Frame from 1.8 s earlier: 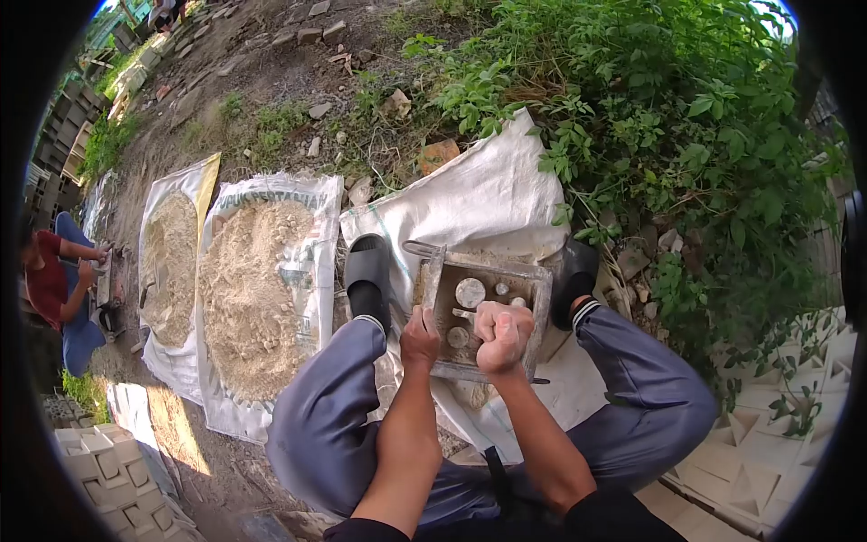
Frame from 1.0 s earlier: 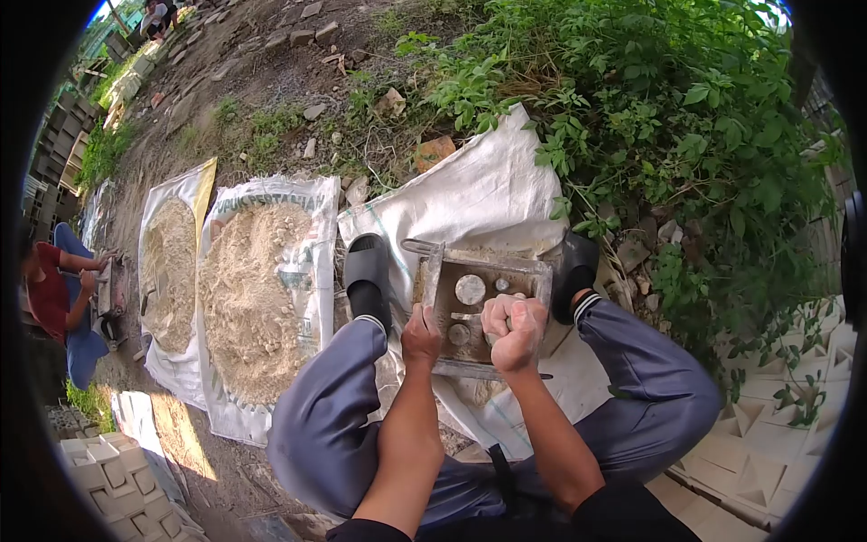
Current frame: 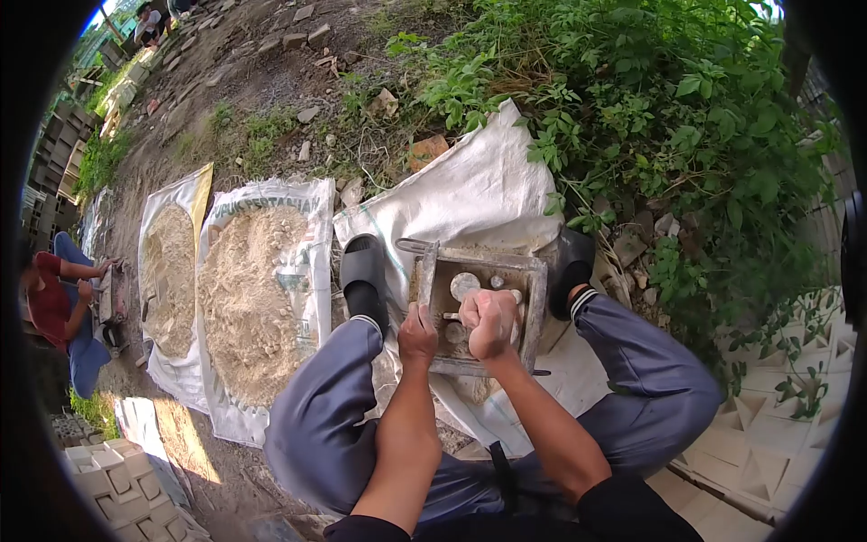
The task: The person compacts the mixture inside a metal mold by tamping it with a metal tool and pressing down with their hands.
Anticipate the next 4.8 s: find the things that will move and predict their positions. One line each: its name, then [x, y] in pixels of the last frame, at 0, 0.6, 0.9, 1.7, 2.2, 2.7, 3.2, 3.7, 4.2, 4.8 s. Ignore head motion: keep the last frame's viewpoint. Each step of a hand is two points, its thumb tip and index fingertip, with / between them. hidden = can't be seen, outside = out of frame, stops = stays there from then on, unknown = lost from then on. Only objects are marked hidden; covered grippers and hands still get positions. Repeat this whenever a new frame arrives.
metal tamping tool: [461, 317] [461, 305] [461, 307] [460, 317] [460, 316] [472, 299] [455, 305] [458, 316] [467, 324] [460, 354]
right hand: [481, 290]/[480, 325] [493, 293]/[489, 322] [481, 294]/[486, 323] [488, 300]/[490, 332] [493, 296]/[489, 326] [517, 249]/[495, 290] [460, 274]/[462, 288] [467, 283]/[461, 300] [483, 295]/[473, 317] [466, 333]/[464, 351]

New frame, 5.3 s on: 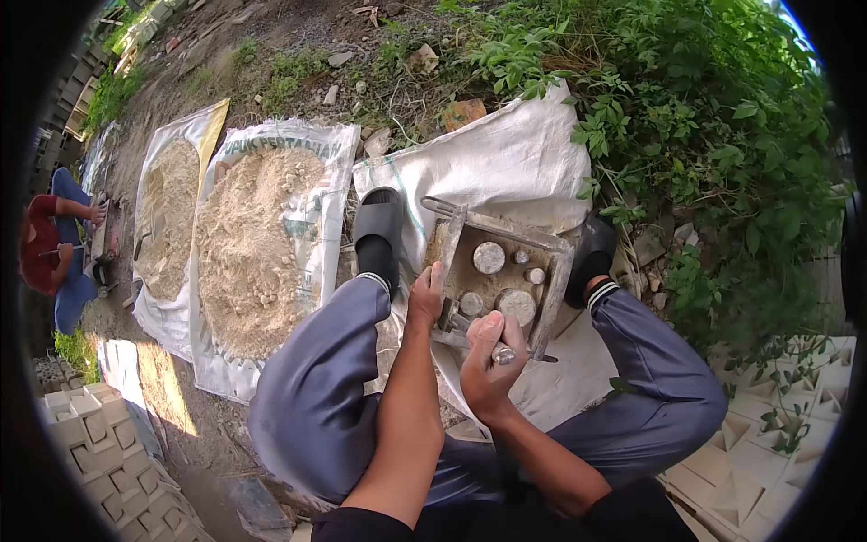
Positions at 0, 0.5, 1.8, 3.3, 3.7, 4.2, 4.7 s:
metal tamping tool: [481, 339] [476, 307] [502, 230] [483, 329] [469, 342] [479, 343] [493, 321]
right hand: [490, 315]/[482, 340] [484, 272]/[479, 300] [499, 186]/[504, 212] [494, 304]/[488, 327] [482, 324]/[478, 351] [501, 328]/[493, 354] [509, 293]/[502, 322]

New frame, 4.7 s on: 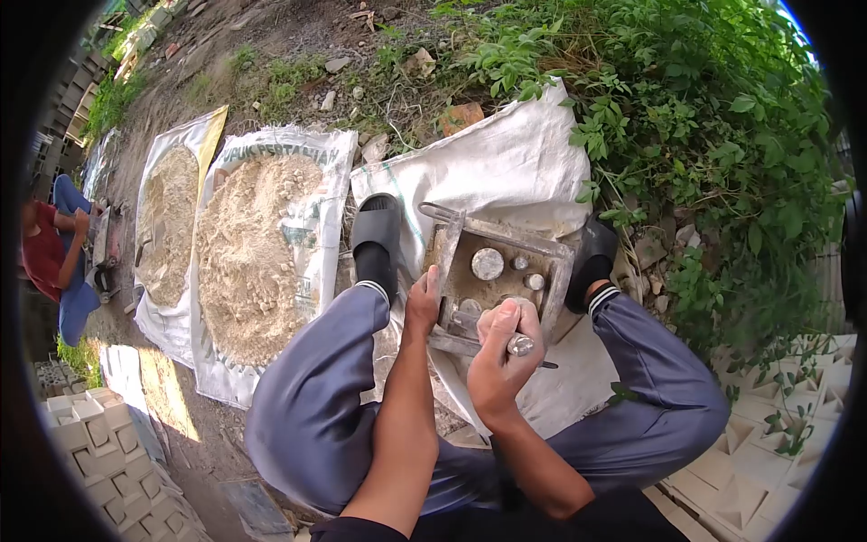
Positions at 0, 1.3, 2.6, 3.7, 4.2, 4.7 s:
metal tamping tool: [488, 331] [507, 264] [501, 279] [530, 339] [601, 347] [557, 305]
left hand: [432, 267]/[436, 270] [432, 266]/[435, 274] [433, 266]/[436, 271] [434, 265]/[422, 254] [488, 325]/[496, 298] [435, 293]/[425, 272]
right hand: [503, 302]/[497, 332] [530, 223]/[518, 247] [526, 240]/[513, 267] [540, 284]/[531, 311] [617, 298]/[592, 314] [551, 269]/[541, 297]

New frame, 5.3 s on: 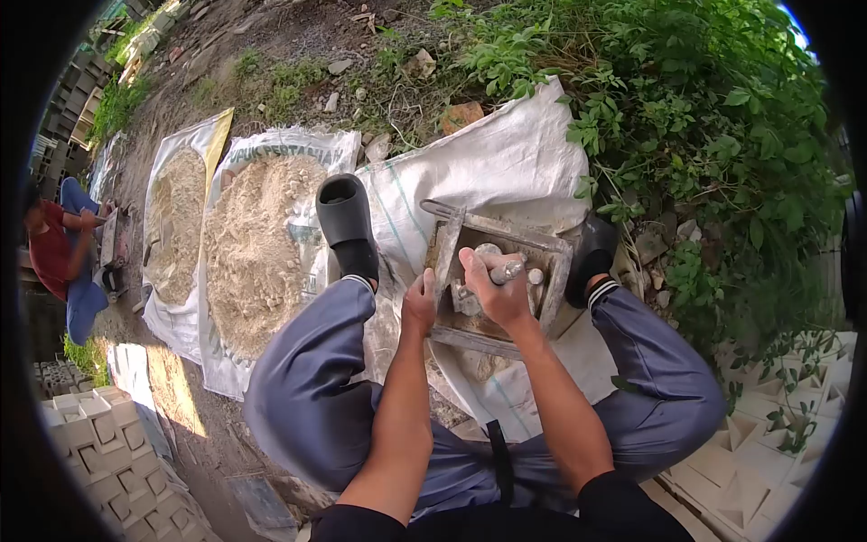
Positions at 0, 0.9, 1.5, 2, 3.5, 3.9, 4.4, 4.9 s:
metal tamping tool: [488, 283] [477, 302] [492, 251] [539, 254] [591, 312] [596, 309] [586, 302] [577, 314]
left hand: [428, 271]/[433, 277] [428, 269]/[431, 276] [430, 270]/[430, 274] [431, 272]/[429, 273] [469, 338]/[461, 324] [463, 323]/[462, 280] [468, 282]/[478, 266] [464, 318]/[448, 291]
right hand: [473, 246]/[482, 283] [478, 276]/[473, 306] [491, 221]/[486, 251] [554, 217]/[548, 256] [596, 266]/[588, 296] [602, 264]/[596, 297] [587, 257]/[582, 292] [570, 283]/[565, 311]

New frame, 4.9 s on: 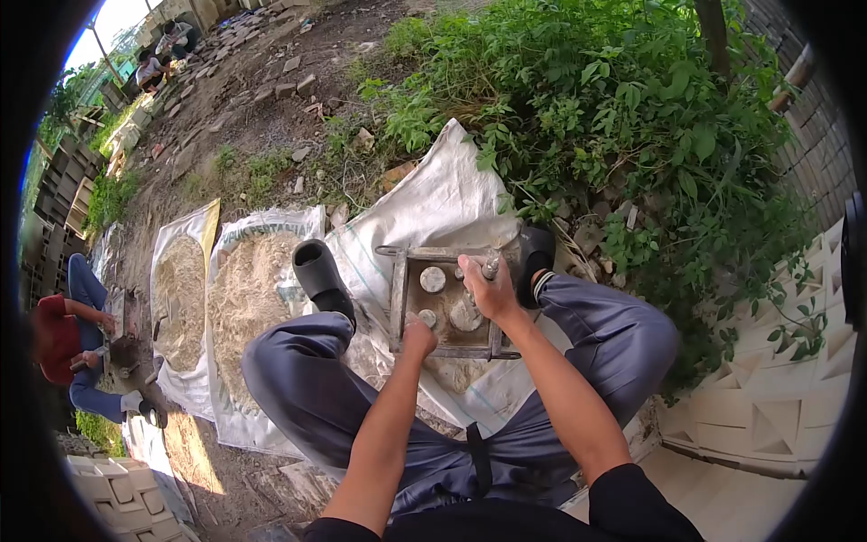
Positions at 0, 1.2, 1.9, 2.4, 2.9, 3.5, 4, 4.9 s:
metal tamping tool: [478, 282] [418, 320] [411, 323] [412, 332] [428, 312] [426, 322] [441, 335] [473, 338]
left hand: [426, 333]/[410, 315] [397, 298]/[404, 311] [396, 294]/[402, 308] [398, 297]/[397, 308] [398, 297]/[398, 311] [397, 295]/[401, 308] [402, 301]/[397, 309] [403, 299]/[396, 277]
right hand: [461, 258]/[470, 283] [400, 306]/[414, 326] [391, 309]/[400, 324] [397, 325]/[413, 338] [412, 295]/[427, 315] [411, 303]/[418, 326] [433, 326]/[439, 344] [461, 325]/[468, 347]

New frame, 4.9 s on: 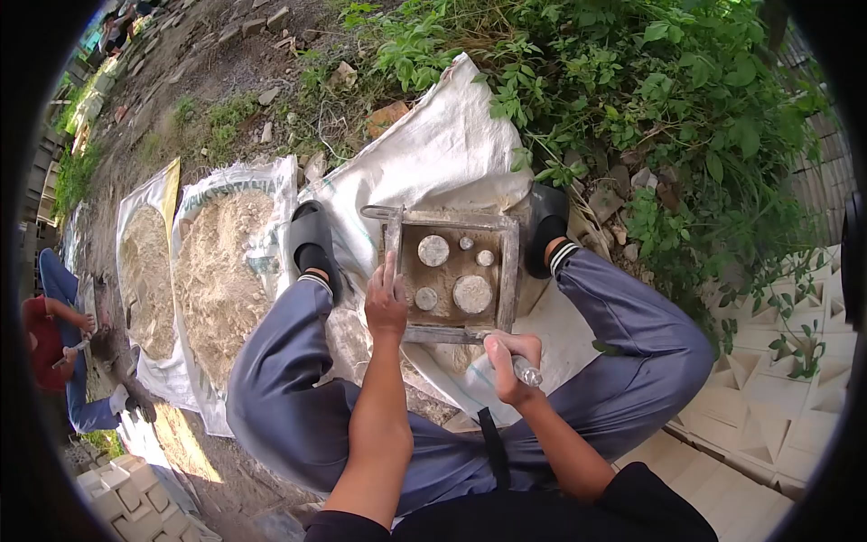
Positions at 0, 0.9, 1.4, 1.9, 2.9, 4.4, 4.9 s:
metal tamping tool: [503, 355] [432, 351] [430, 355] [489, 350] [489, 352] [477, 339] [467, 332]
left hand: [398, 276]/[389, 251] [381, 272]/[385, 274] [383, 270]/[387, 269] [399, 275]/[384, 254] stops
right hand: [489, 340]/[496, 364] [422, 340]/[427, 358] [416, 347]/[426, 365] [476, 342]/[480, 360] [479, 346]/[483, 361] [483, 322]/[477, 344] [462, 327]/[469, 334]

